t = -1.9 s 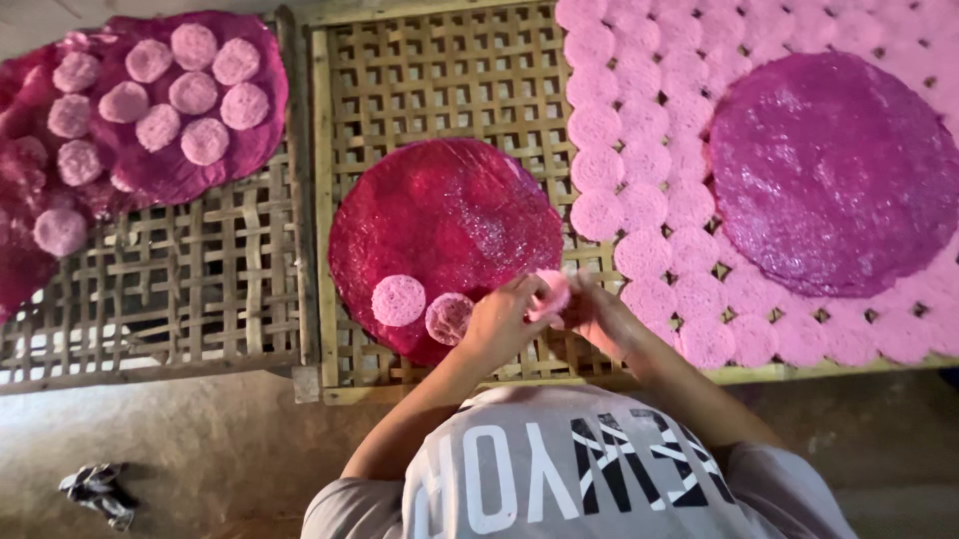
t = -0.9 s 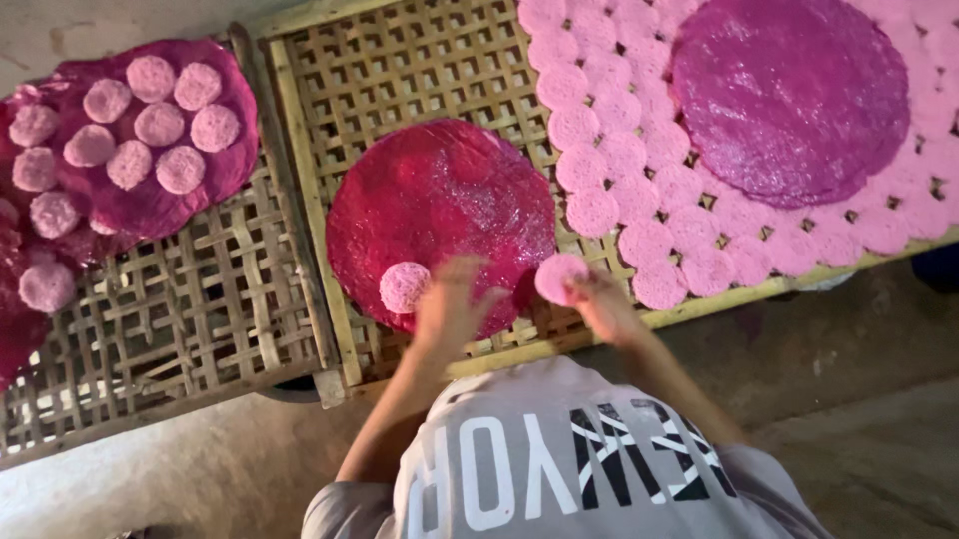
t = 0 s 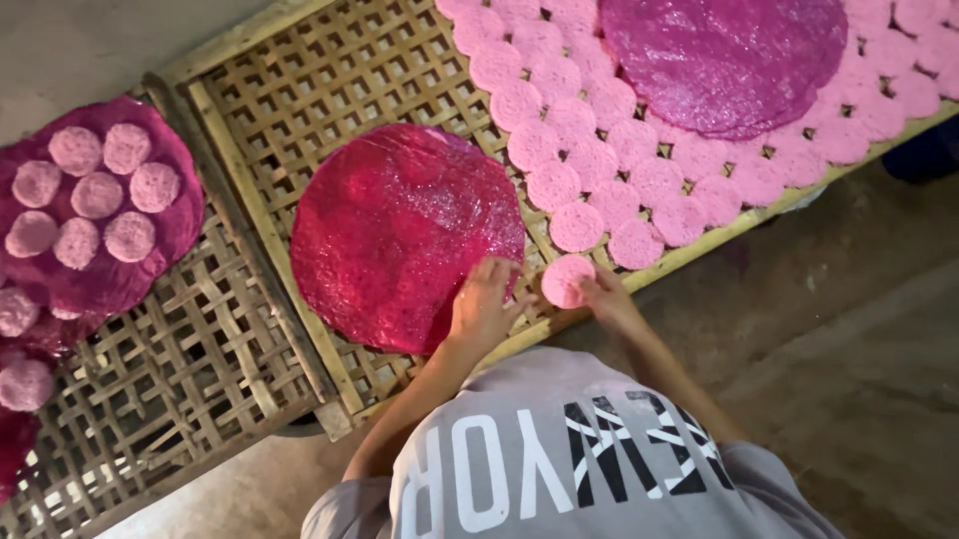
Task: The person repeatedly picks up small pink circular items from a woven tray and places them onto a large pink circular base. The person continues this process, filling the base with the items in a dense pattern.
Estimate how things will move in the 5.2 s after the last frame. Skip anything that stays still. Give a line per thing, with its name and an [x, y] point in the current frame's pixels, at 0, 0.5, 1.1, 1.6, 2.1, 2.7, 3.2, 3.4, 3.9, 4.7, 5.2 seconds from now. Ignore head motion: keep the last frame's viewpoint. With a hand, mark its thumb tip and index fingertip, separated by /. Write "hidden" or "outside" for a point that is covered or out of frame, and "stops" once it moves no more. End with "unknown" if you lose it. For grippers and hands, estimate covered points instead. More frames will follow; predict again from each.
round red mesh sheet: [406, 237] [406, 237] [464, 210] [580, 106] outside outside stops
round magenta mesh sheet: hidden hidden hidden [510, 184] [510, 184] [510, 184] [508, 185] [450, 170] [429, 187] stops
small pink disc: [568, 280] [689, 225] stops
small pink disc: hidden hidden hidden [455, 160] [450, 154] [527, 12] outside outside outside stops
small pink disc: hidden hidden hidden hidden [483, 139] [483, 139] [483, 139] [483, 139] [427, 112] outside outside
small pink disc: hidden hidden hidden [509, 177] [509, 177] [509, 177] [509, 177] [509, 177] [509, 177] [444, 150] [527, 26]
small pink disc: hidden hidden hidden [570, 212] [570, 212] [570, 212] [570, 212] [570, 212] [570, 212] [570, 212] [500, 159]
left hand: [538, 300]/[521, 268] [501, 282]/[499, 267] [471, 253]/[457, 239] [471, 232]/[454, 218] [499, 153]/[465, 139] [453, 127]/[425, 105] [399, 154]/[394, 153] [333, 159]/[317, 159] [436, 123]/[409, 113] [449, 155]/[437, 154] [501, 177]/[479, 147]
right hand: [576, 279]/[570, 271] [538, 257]/[549, 238] [531, 191]/[544, 147] [666, 48]/[667, 46] outside [535, 15]/[526, 9] outside outside [429, 112]/[436, 137] [493, 43]/[492, 45] [533, 22]/[525, 4]

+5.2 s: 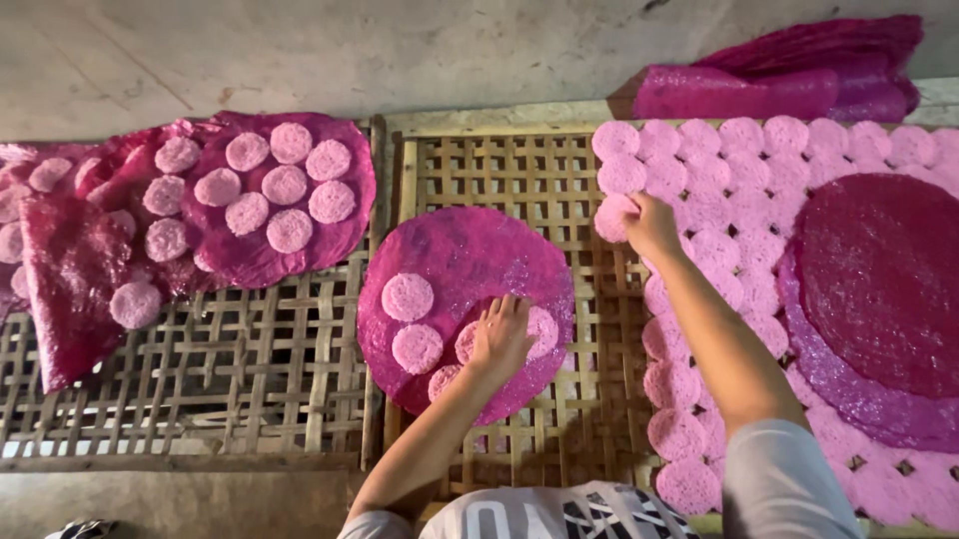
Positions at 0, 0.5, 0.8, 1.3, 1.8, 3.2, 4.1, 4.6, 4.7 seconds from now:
small pink disc: [616, 219] [596, 223] stops
small pink disc: [535, 331] [547, 310] [604, 268] [590, 256] stops
small pink disc: [474, 344] [474, 344] [474, 344] [484, 358] [605, 304] [591, 278] stops
small pink disc: [447, 385] [447, 385] [447, 385] [447, 385] [450, 392] [596, 314] stops
small pink disc: [417, 347] [417, 347] [417, 347] [417, 347] [417, 347] [408, 351] [593, 356] [601, 350] [601, 350]
small pink disc: [408, 296] [408, 296] [408, 296] [408, 296] [408, 296] [408, 296] [367, 319] [524, 420] [557, 419]
left hand: [532, 338]/[525, 303] [558, 329]/[539, 307] [484, 340]/[472, 305] [482, 350]/[476, 331] [455, 389]/[449, 358] [393, 367]/[377, 348] [369, 320]/[359, 291] [483, 455]/[486, 410] [472, 450]/[476, 403]
right hand: [623, 217]/[623, 199] [568, 293]/[555, 313] [613, 266]/[612, 250] [585, 294]/[583, 280] [612, 298]/[610, 278] [533, 399]/[536, 369] [581, 376]/[587, 365] [551, 410]/[543, 394] [566, 417]/[575, 399]

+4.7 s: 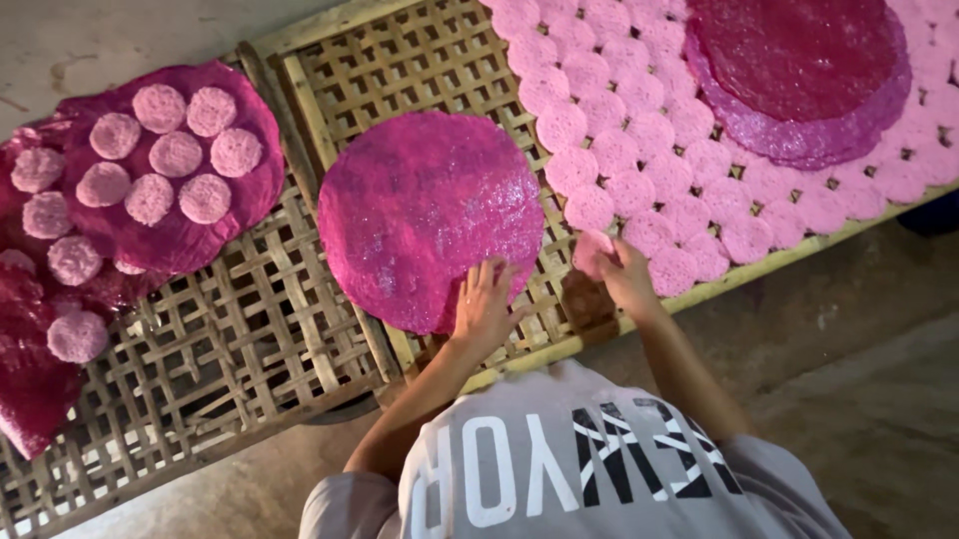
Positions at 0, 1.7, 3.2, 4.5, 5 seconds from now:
round magenta mesh sheet: [430, 220] [837, 109] hidden hidden hidden
small pink disc: [593, 253] [650, 293] hidden hidden hidden
small pink disc: [76, 335] [76, 335] [136, 325] [167, 331] [85, 387]
left hand: [528, 312]/[515, 269] [503, 370]/[478, 361] outside [72, 348]/[71, 321] [64, 368]/[78, 347]
right hand: [596, 258]/[597, 240] [837, 92]/[866, 69] [152, 317]/[150, 304] [189, 322]/[196, 308] [99, 315]/[87, 298]

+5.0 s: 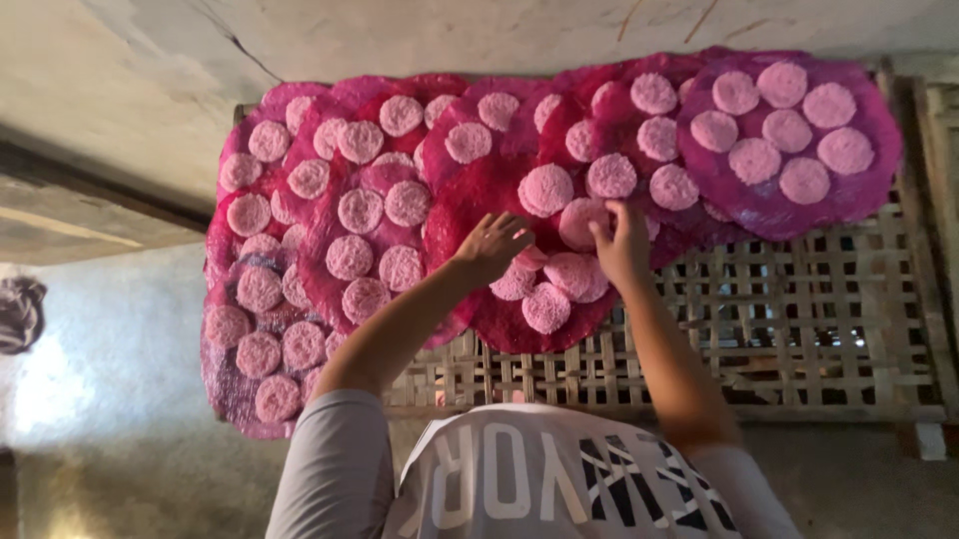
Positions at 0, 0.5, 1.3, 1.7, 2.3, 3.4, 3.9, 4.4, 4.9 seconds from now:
round red mesh sheet: [524, 258] [524, 258] [524, 258] [524, 258] [531, 263] [408, 261] [369, 250] [313, 307] [275, 315]
small pink disc: [545, 190] [545, 190] [552, 199] [507, 221] [495, 234] stops
small pink disc: [527, 255] [536, 240] [504, 246] [816, 287] stops
small pink disc: [584, 223] [577, 225] [550, 273] [550, 273] [550, 273] [550, 273] [550, 273] [550, 273] hidden
left hand: [509, 253]/[531, 241] [542, 234]/[539, 220] [503, 243]/[501, 223] [471, 269]/[468, 252] [450, 235]/[425, 213] [324, 233]/[313, 223] [288, 239]/[286, 226] [227, 318]/[227, 312] [181, 310]/[182, 305]
right hand: [592, 226]/[604, 209] [583, 224]/[599, 205] [562, 202]/[578, 185] [529, 233]/[537, 212] [608, 286]/[625, 284] [483, 287]/[503, 272] [429, 261]/[436, 263] [381, 288]/[389, 273] [342, 285]/[354, 268]

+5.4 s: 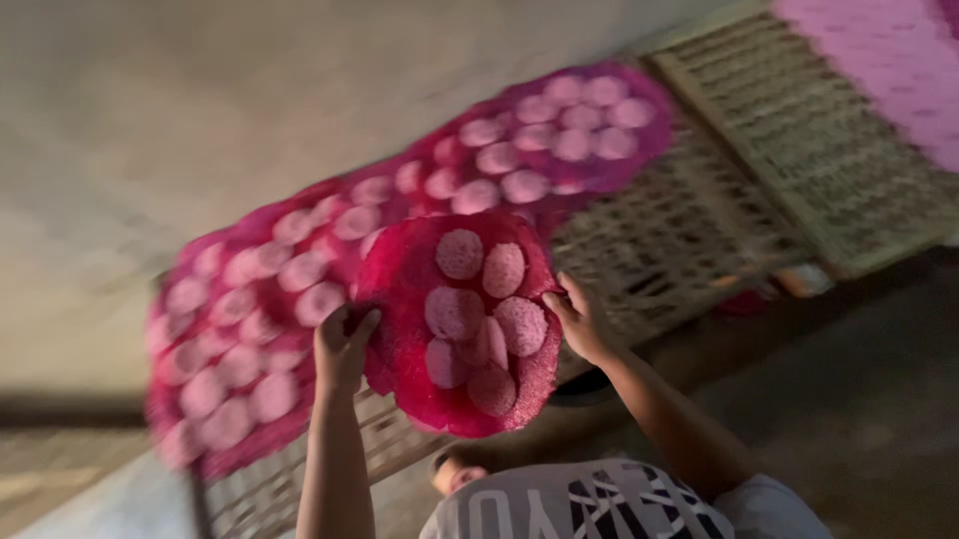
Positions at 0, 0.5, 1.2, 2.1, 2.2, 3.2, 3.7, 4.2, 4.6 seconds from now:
round red mesh sheet: [462, 322] [763, 224] [857, 117] stops
small pink disc: [503, 269] [503, 269] [777, 190] outside outside hidden hidden hidden hidden
small pink disc: [458, 253] [458, 253] [458, 253] [458, 253] [458, 253] [803, 11] outside stops
small pink disc: [457, 313] [457, 313] [457, 313] [685, 192] [697, 183] [803, 143] [816, 29] outside outside
small pink disc: [679, 213] [679, 213] [679, 213] [679, 213] [679, 213] [679, 213] [679, 213] [728, 201] [771, 129]
small pink disc: [469, 282] [469, 282] [469, 282] [469, 282] [469, 282] [469, 282] [469, 282] [469, 282] [560, 264]
left hand: [375, 313]/[373, 311] [663, 181]/[652, 179] [747, 194]/[754, 165] [740, 161]/[722, 144] [753, 152]/[738, 136] [806, 134]/[788, 123] [849, 51]/[818, 42] [781, 155]/[764, 145] [821, 96]/[803, 94]
right hand: [544, 294]/[555, 269] [846, 222]/[851, 223] [830, 195]/[812, 172] outside outside [818, 21]/[808, 7] [811, 39]/[791, 45] [787, 10]/outside [820, 71]/[794, 107]

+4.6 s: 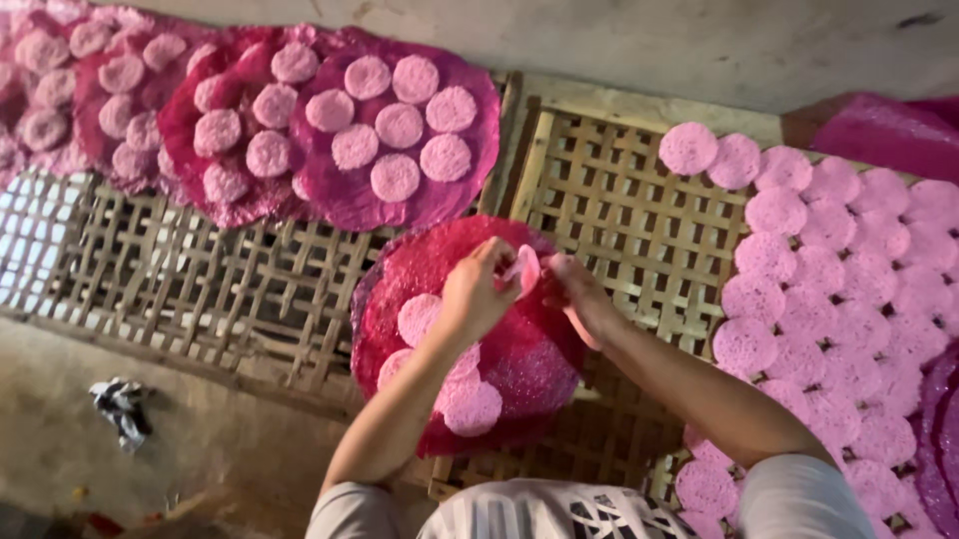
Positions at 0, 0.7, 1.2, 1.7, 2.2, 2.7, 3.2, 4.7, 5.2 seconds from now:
small pink disc: [524, 271] [637, 138] stops
small pink disc: [448, 340] [429, 320] [593, 149] [595, 120] [598, 127] stops
small pink disc: [463, 334] [463, 334] [461, 345] [460, 352] [479, 206] [563, 118] [556, 124] stops
small pink disc: [432, 377] [432, 377] [432, 377] [432, 377] [432, 377] [432, 377] [450, 398] [727, 206] [727, 206]
small pink disc: [399, 373] [399, 373] [399, 373] [399, 373] [399, 373] [399, 373] hidden [643, 251] [682, 194]
small pink disc: [472, 407] [472, 407] [472, 407] [472, 407] [472, 407] [472, 407] [472, 407] hidden [424, 389]
left hand: [522, 280]/[513, 264] [429, 323]/[420, 302] [605, 174]/[594, 137] [456, 354]/[446, 336] [480, 213]/[472, 202] [513, 335]/[509, 298] [459, 420]/[461, 407] [636, 245]/[645, 223] [449, 336]/[440, 309]
right hand: [555, 251]/[534, 268] [655, 131]/[661, 121] [612, 135]/[593, 143] [602, 110]/[599, 98] [546, 168]/[525, 183] [579, 108]/[579, 92] [552, 324]/[549, 310] [691, 226]/[642, 220] [680, 210]/[671, 186]

